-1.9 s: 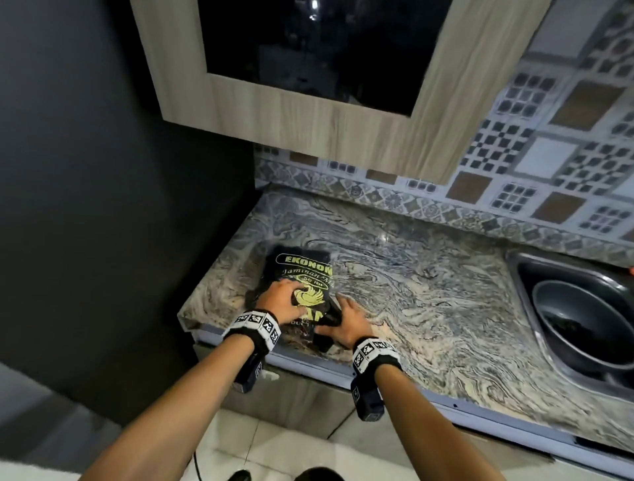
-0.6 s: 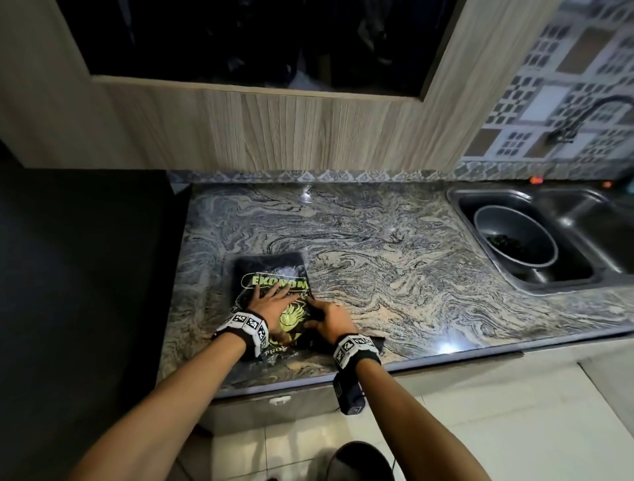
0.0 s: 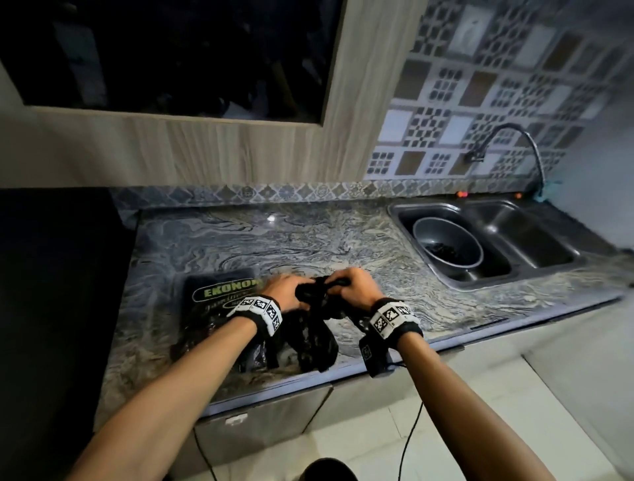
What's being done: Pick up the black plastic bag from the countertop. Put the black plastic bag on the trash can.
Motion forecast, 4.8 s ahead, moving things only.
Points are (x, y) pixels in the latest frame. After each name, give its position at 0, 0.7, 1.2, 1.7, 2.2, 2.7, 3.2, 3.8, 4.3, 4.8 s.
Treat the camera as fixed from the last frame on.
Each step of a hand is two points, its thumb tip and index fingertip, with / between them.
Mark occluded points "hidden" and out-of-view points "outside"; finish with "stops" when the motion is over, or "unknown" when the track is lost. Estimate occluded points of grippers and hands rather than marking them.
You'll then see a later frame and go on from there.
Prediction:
black plastic bag: (315, 322) (394, 357) (378, 388) outside outside outside outside outside outside outside
left hand: (311, 305)/(314, 284) (383, 323)/(382, 302) (349, 328)/(323, 311) (336, 446)/(339, 403) outside/(335, 480) outside outside outside outside outside
right hand: (332, 293)/(324, 286) (390, 320)/(399, 313) (366, 360)/(369, 348) (360, 444)/(354, 395) outside/(358, 463) outside outside outside outside outside

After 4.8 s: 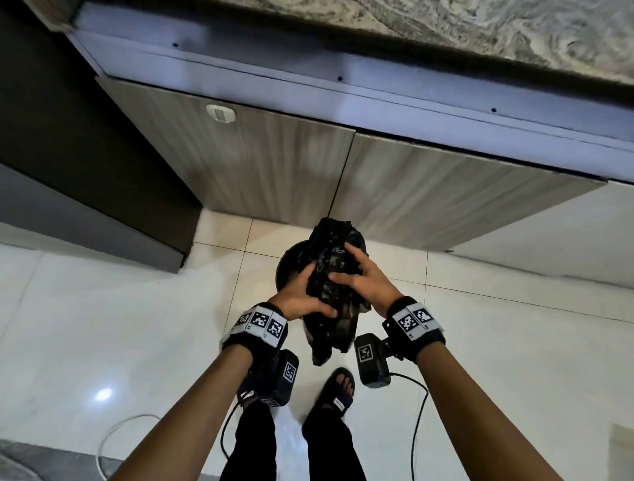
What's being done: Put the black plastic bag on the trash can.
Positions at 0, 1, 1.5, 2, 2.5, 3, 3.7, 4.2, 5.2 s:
black plastic bag: (332, 286) (314, 295) (314, 295) (309, 291) (299, 276) (296, 271) (296, 263) (288, 264) (284, 272)
left hand: (341, 314)/(326, 264) (288, 289)/(293, 293) (281, 290)/(281, 288) (294, 275)/(287, 265) (271, 259)/(271, 255) (285, 270)/(279, 257) (271, 263)/(268, 253) (275, 250)/(277, 241) (263, 260)/(270, 251)
right hand: (332, 277)/(342, 245) (319, 287)/(308, 252) (331, 280)/(313, 261) (315, 273)/(309, 266) (307, 248)/(303, 245) (311, 253)/(300, 249) (317, 247)/(307, 235) (293, 245)/(293, 236) (296, 255)/(288, 248)

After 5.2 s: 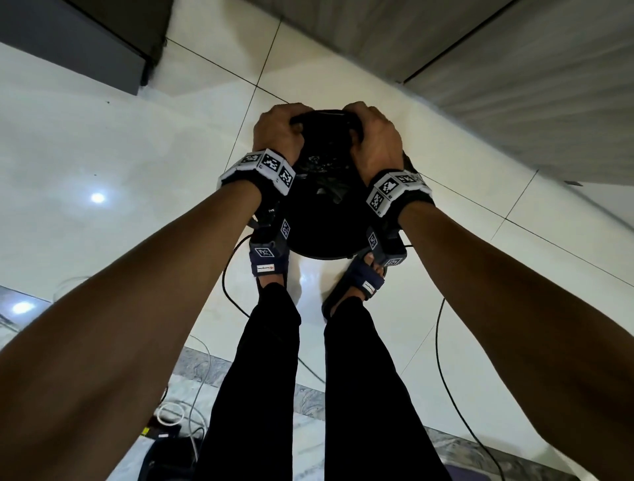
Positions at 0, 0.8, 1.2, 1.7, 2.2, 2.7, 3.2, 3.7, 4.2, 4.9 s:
black plastic bag: (325, 164) (329, 152) (320, 150) (324, 154) (332, 149) (318, 156) (324, 157) (321, 160) (324, 164) (310, 194)
left hand: (293, 128)/(309, 110) (294, 113)/(307, 97) (300, 108)/(307, 96) (299, 113)/(302, 102) (293, 112)/(302, 100) (291, 113)/(307, 102) (269, 119)/(278, 109) (306, 99)/(324, 76) (327, 103)/(339, 77) (287, 121)/(292, 109)
right hand: (358, 135)/(346, 114) (380, 115)/(365, 104) (341, 111)/(334, 93) (359, 110)/(358, 121) (388, 119)/(381, 116) (341, 144)/(342, 99) (382, 156)/(388, 97) (395, 131)/(384, 109) (394, 131)/(385, 117) (368, 116)/(357, 90)

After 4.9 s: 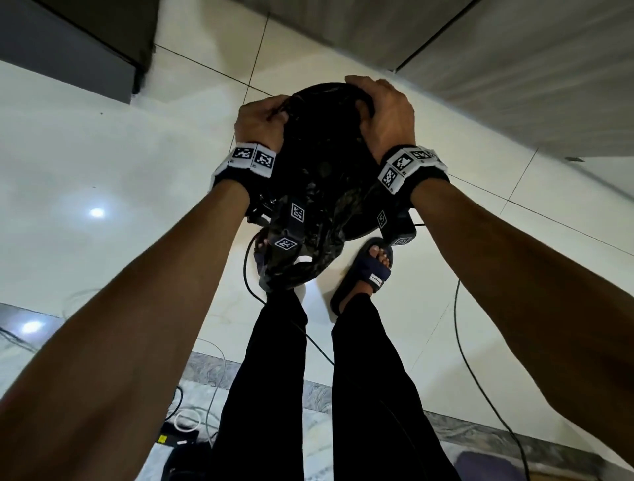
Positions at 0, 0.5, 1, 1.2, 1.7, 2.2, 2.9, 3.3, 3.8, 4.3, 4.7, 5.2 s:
black plastic bag: (312, 188) (312, 180) (313, 181) (312, 186) (322, 178) (321, 183) (324, 168) (330, 166) (323, 172) (326, 176) (328, 172) (334, 171)
left hand: (284, 116)/(288, 104) (286, 104)/(284, 104) (297, 106)/(318, 88) (283, 114)/(302, 97) (261, 124)/(274, 105) (313, 108)/(333, 86) (278, 114)/(283, 97) (286, 103)/(312, 81) (294, 107)/(313, 79) (291, 114)/(306, 98) (279, 132)/(279, 114) (308, 117)/(334, 100)
right hand: (365, 104)/(352, 79) (365, 88)/(356, 95) (375, 110)/(362, 78) (344, 136)/(346, 94) (404, 134)/(388, 112) (355, 135)/(353, 98) (377, 116)/(364, 98) (386, 116)/(372, 99) (362, 109)/(357, 97) (362, 125)/(357, 117) (374, 120)/(370, 98) (383, 122)/(379, 98)

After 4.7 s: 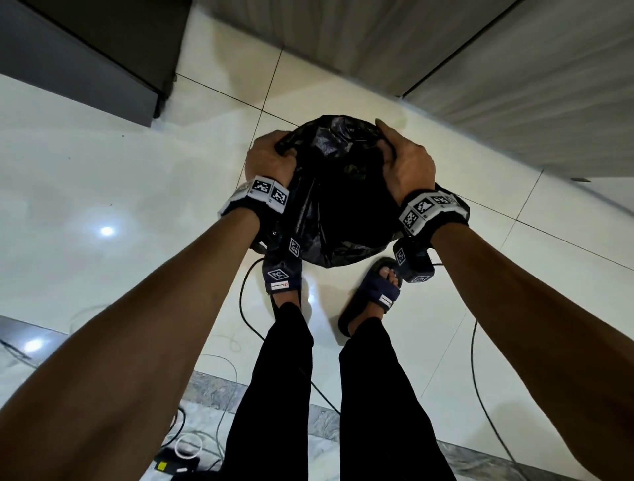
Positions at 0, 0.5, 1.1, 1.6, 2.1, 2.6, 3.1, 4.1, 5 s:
black plastic bag: (339, 190) (346, 189) (337, 198) (345, 197) (356, 196) (359, 184) (349, 186) (351, 191) (363, 188)
left hand: (292, 152)/(292, 135) (321, 138)/(346, 122) (308, 137)/(309, 133) (303, 149)/(303, 143) (327, 128)/(344, 115) (319, 132)/(328, 102) (310, 139)/(309, 130) (319, 140)/(323, 122) (337, 123)/(364, 121)
right hand: (384, 141)/(380, 121) (393, 143)/(389, 120) (364, 144)/(361, 149) (389, 141)/(388, 143) (397, 147)/(387, 133) (403, 142)/(400, 129) (398, 138)/(387, 120) (404, 157)/(397, 122) (422, 160)/(410, 139)

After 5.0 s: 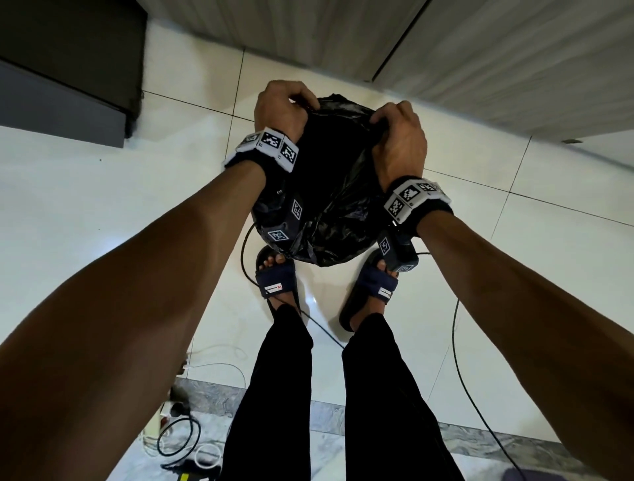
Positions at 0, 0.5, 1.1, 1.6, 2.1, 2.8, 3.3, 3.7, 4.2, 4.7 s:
black plastic bag: (332, 181) (328, 191) (324, 185) (326, 184) (333, 187) (336, 183) (333, 192) (325, 185) (332, 186) (335, 194)
left hand: (294, 117)/(320, 112) (300, 127)/(302, 130) (292, 131)/(299, 106) (281, 126)/(293, 109) (324, 120)/(334, 99) (315, 98)/(324, 95) (309, 123)/(326, 114) (285, 123)/(300, 110) (285, 130)/(292, 115) (332, 127)/(363, 107)
right hand: (388, 144)/(373, 124) (368, 148)/(362, 136) (369, 157)/(365, 145) (374, 149)/(356, 112) (375, 131)/(366, 116) (382, 119)/(370, 108) (367, 148)/(357, 121) (384, 162)/(376, 118) (399, 129)/(398, 113) (373, 157)/(380, 127)

